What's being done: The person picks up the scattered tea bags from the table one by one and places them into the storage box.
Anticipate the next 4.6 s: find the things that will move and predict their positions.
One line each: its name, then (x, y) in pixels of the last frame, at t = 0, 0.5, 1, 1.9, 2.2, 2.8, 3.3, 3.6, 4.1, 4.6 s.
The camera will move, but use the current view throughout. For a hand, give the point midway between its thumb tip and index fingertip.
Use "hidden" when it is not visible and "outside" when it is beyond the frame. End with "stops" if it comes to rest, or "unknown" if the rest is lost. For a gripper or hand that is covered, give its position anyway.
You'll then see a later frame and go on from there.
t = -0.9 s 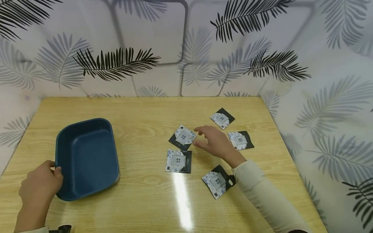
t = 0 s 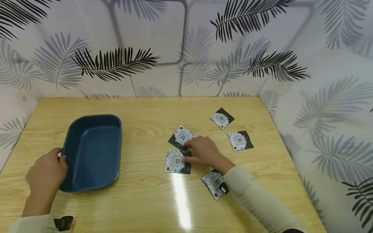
black and white tea bag packet: (178, 162) (178, 162) (177, 161) (172, 157) (170, 155) (166, 151) (160, 148) (154, 148) (147, 145) (141, 145)
right hand: (185, 150) (184, 153) (185, 155) (177, 150) (176, 148) (172, 145) (166, 142) (160, 142) (154, 140) (148, 140)

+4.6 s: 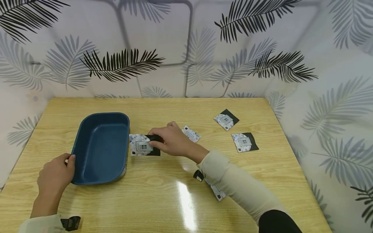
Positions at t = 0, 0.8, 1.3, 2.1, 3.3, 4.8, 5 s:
black and white tea bag packet: (145, 145) (131, 147) (124, 148) (108, 153) (101, 165) (99, 170) (99, 171)
right hand: (152, 140) (141, 141) (135, 142) (122, 146) (114, 155) (109, 164) (110, 164)

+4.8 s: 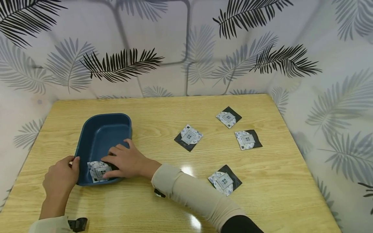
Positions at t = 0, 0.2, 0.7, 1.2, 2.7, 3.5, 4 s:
right hand: (111, 164) (111, 164) (115, 161) (122, 151) (162, 138) (181, 128) (186, 129)

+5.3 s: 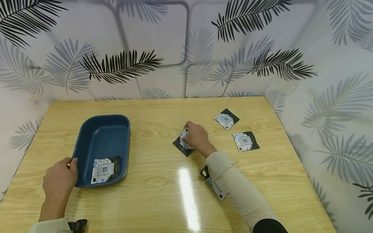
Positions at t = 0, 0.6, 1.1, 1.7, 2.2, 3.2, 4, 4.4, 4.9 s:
black and white tea bag packet: (185, 142) (184, 138) (179, 134) (174, 133) (169, 134) (149, 136) (136, 139) (123, 144) (113, 147)
right hand: (184, 132) (184, 129) (181, 126) (178, 126) (174, 127) (155, 128) (144, 130) (131, 134) (123, 137)

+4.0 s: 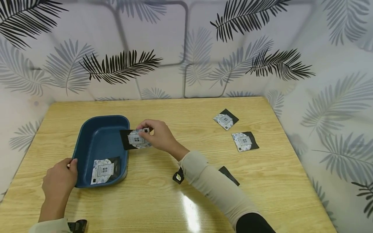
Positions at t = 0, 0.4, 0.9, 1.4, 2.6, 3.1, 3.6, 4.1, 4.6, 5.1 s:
black and white tea bag packet: (136, 138) (123, 144) (113, 147) (107, 147) (103, 160) (104, 160) (111, 163) stops
right hand: (143, 130) (131, 134) (122, 137) (117, 138) (115, 149) (116, 149) (118, 148) (131, 140) (146, 132) (160, 131)

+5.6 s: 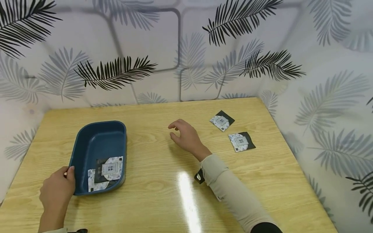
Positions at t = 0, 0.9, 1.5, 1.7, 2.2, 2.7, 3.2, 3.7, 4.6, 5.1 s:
black and white tea bag packet: (222, 120) (222, 120) (222, 120) (222, 120) (217, 119) (219, 120) (219, 121) (221, 123) (212, 124) (208, 119)
right hand: (171, 130) (192, 126) (205, 122) (208, 120) (212, 119) (221, 118) (221, 119) (222, 121) (218, 122) (214, 118)

